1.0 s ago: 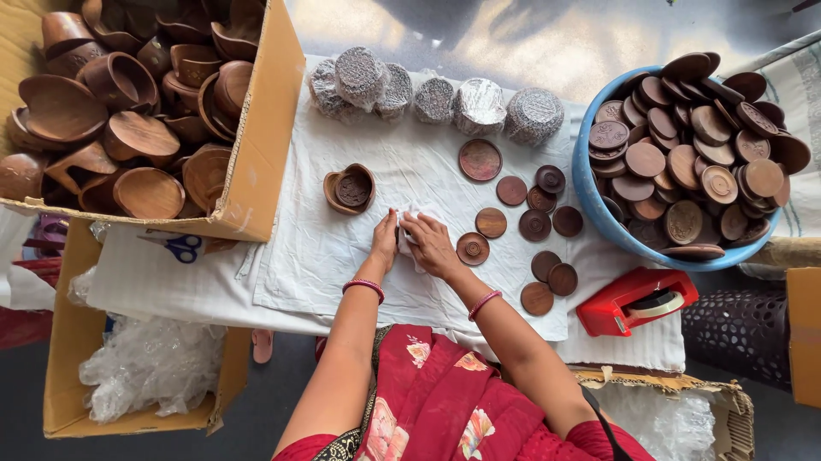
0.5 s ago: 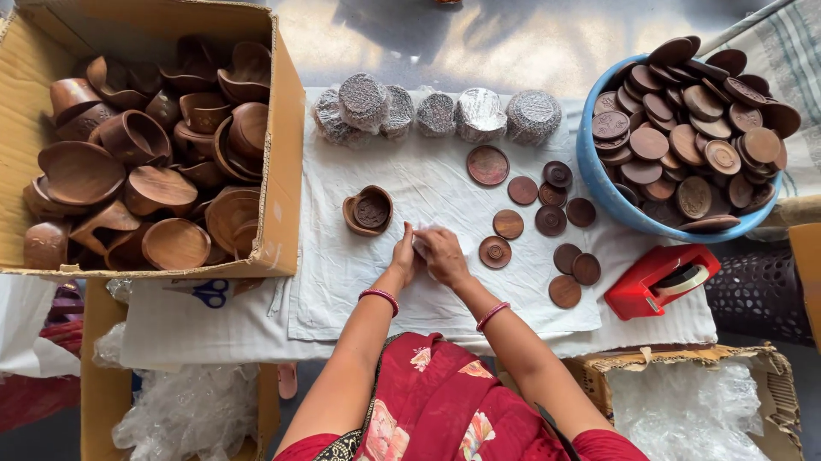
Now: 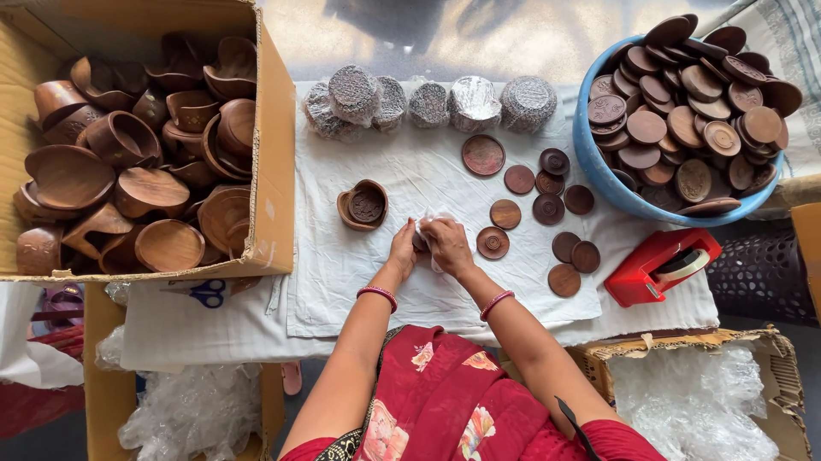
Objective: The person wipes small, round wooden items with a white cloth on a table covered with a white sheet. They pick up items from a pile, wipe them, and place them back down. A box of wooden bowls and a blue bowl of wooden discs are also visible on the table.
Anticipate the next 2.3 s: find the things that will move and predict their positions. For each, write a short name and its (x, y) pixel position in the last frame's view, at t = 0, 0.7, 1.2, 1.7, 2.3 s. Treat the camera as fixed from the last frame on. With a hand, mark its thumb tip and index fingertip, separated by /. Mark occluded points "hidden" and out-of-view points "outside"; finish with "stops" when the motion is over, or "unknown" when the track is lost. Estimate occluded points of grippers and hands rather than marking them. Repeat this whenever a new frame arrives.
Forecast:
white wiping cloth: (434, 228) (437, 244) (439, 240) (433, 229) (445, 232)
round dark wooden coaster: (421, 239) (429, 233) (428, 233) (427, 215) (428, 221)
left hand: (412, 219)/(425, 223) (412, 221)/(428, 219) (411, 218)/(425, 225) (407, 205)/(423, 202) (408, 205)/(425, 202)
right hand: (426, 235)/(421, 227) (435, 263)/(426, 254) (431, 263)/(422, 254) (430, 252)/(421, 245) (448, 246)/(440, 241)

